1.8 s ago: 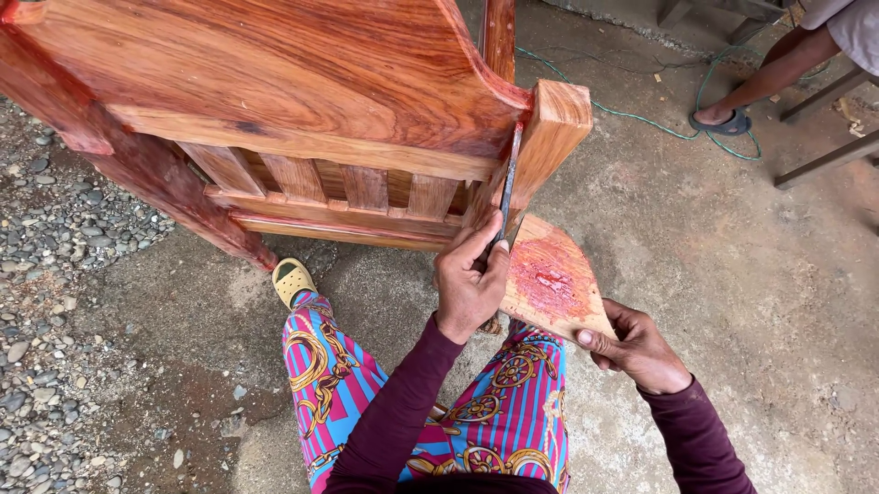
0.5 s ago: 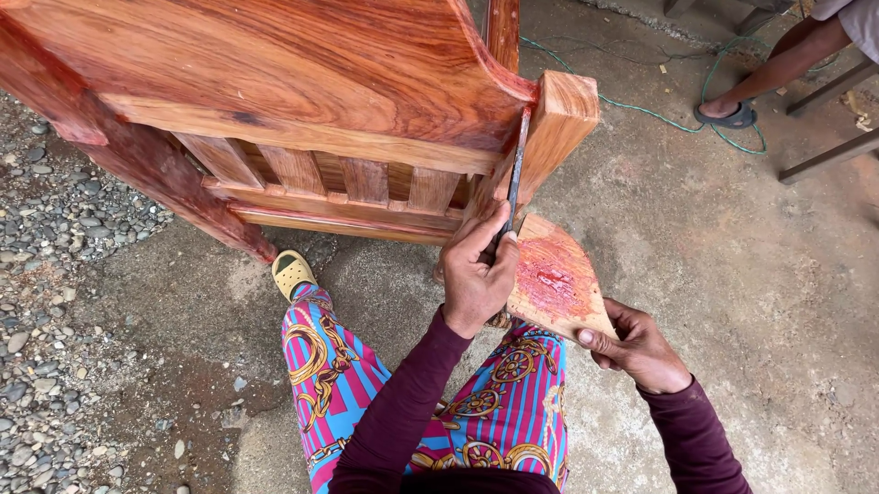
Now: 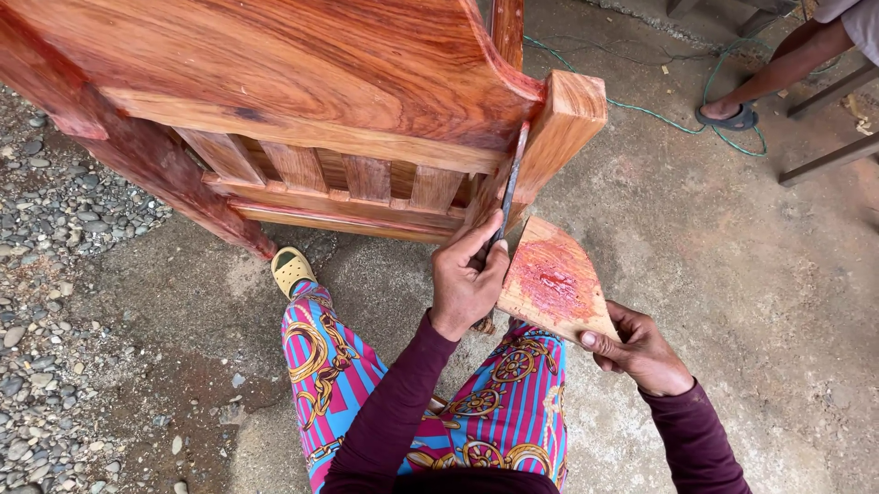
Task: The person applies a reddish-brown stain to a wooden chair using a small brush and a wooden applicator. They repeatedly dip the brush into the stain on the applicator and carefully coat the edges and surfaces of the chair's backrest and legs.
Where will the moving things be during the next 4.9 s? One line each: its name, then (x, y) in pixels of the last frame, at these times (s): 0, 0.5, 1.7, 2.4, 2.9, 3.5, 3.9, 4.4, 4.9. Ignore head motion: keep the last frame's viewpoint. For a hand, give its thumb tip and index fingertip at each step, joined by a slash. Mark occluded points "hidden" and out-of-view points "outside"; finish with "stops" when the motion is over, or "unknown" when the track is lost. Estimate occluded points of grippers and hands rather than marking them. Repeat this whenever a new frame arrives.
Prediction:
thin black-handled brush: (511, 188) (497, 200) (362, 281) (160, 265) (75, 135) (60, 79) (61, 69) (69, 71) (97, 100)
wooden palette board with red stain: (554, 284) (549, 287) (517, 286) (439, 274) (404, 262) (373, 254) (372, 257) (375, 256) (367, 252)
left hand: (500, 243)/(500, 213) (488, 253)/(488, 225) (364, 305)/(354, 275) (165, 306)/(143, 275) (97, 207)/(58, 152) (101, 169)/(56, 109) (106, 158)/(59, 105) (107, 161)/(65, 103) (124, 179)/(90, 127)
right hand: (582, 338)/(575, 314) (579, 341)/(570, 319) (553, 347)/(546, 311) (476, 334)/(469, 294) (441, 316)/(435, 279) (409, 305)/(403, 264) (409, 305)/(403, 267) (409, 303)/(404, 265) (403, 300)/(397, 261)

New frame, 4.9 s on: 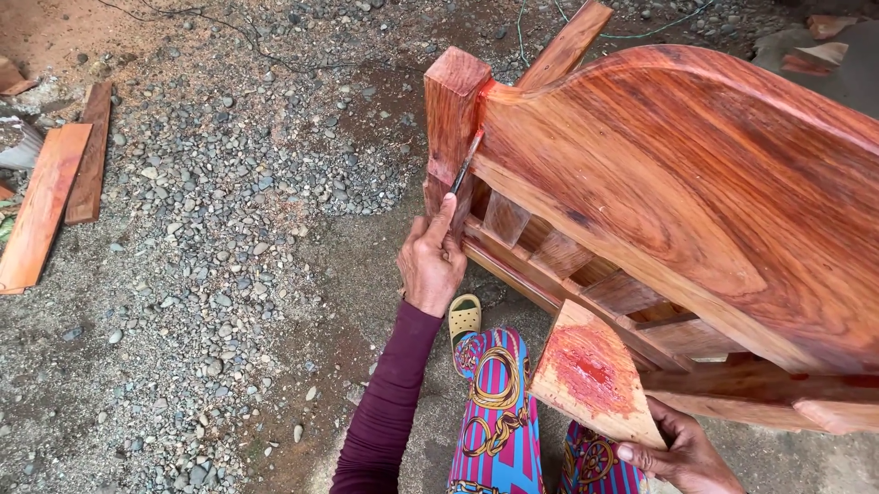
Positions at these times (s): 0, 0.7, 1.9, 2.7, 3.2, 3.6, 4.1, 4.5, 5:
thin black-handled brush: (461, 174) (463, 165) (457, 166) (453, 169) (457, 174) (454, 233) (488, 354) (515, 379) (508, 417)
wooden palette board with red stain: (591, 372) (590, 373) (588, 370) (595, 377) (588, 374) (587, 359) (590, 375) (604, 392) (609, 433)
left hand: (443, 238)/(448, 194) (442, 231)/(447, 186) (438, 232)/(442, 189) (433, 236)/(437, 192) (435, 238)/(440, 194) (434, 284)/(444, 247) (467, 382)/(477, 359) (497, 395)/(508, 374) (483, 422)/(500, 411)
right hand: (621, 450)/(617, 395) (622, 449)/(619, 398) (621, 448)/(614, 395) (629, 454)/(629, 402) (619, 448)/(609, 395) (613, 448)/(608, 386) (619, 467)/(610, 399) (636, 493)/(621, 414) outside/(632, 461)

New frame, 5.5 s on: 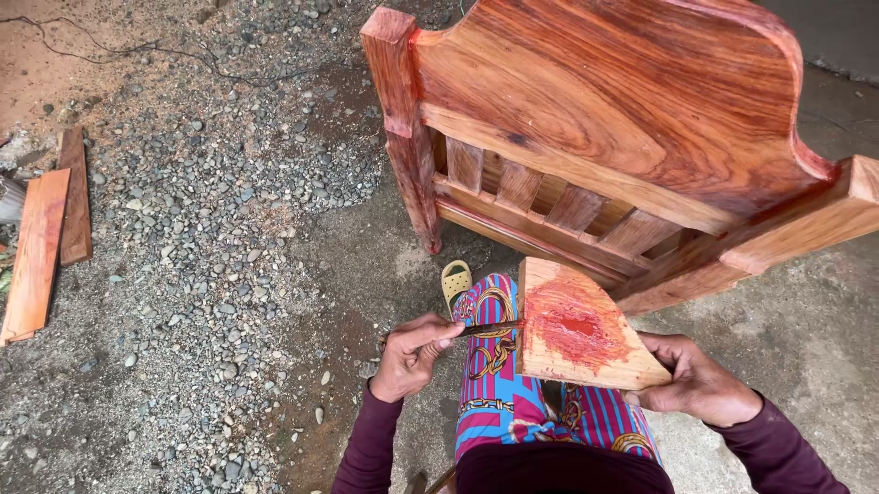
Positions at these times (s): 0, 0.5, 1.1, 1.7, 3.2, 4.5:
thin black-handled brush: (478, 329) (466, 297) (444, 292) (434, 289) (416, 122) (418, 104)
wooden palette board with red stain: (578, 327) (583, 308) (541, 299) (546, 294) (556, 287) (554, 292)
left hand: (450, 339)/(463, 324) (438, 314)/(448, 295) (407, 306)/(433, 286) (396, 310)/(419, 282) (397, 170)/(403, 129) (403, 155)/(407, 116)
right hand: (634, 400)/(606, 352) (636, 384)/(606, 333) (606, 362)/(573, 316) (607, 357)/(572, 304) (598, 342)/(578, 298) (604, 342)/(578, 302)

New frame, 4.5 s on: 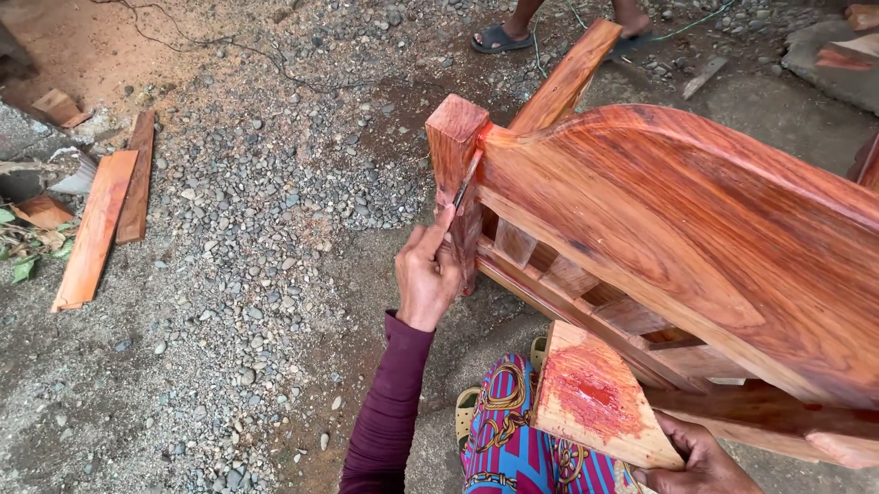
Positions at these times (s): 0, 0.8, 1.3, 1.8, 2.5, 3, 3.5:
thin black-handled brush: (461, 191) (454, 213) (470, 204) (467, 194) (460, 250) (472, 231) (477, 221)
wooden palette board with red stain: (596, 397) (600, 395) (598, 399) (601, 400) (607, 404) stops
left hand: (439, 245)/(447, 205) (428, 265)/(440, 226) (451, 250)/(458, 212) (452, 241)/(453, 205) (450, 287)/(454, 254) (461, 268)/(463, 236) (466, 261)/(467, 229)
right hand: (652, 475)/(624, 413) (649, 474)/(624, 408) (643, 480)/(627, 419) (652, 478)/(633, 422) (653, 489)/(634, 421) (661, 490)/(639, 426) (669, 491)/(645, 425)

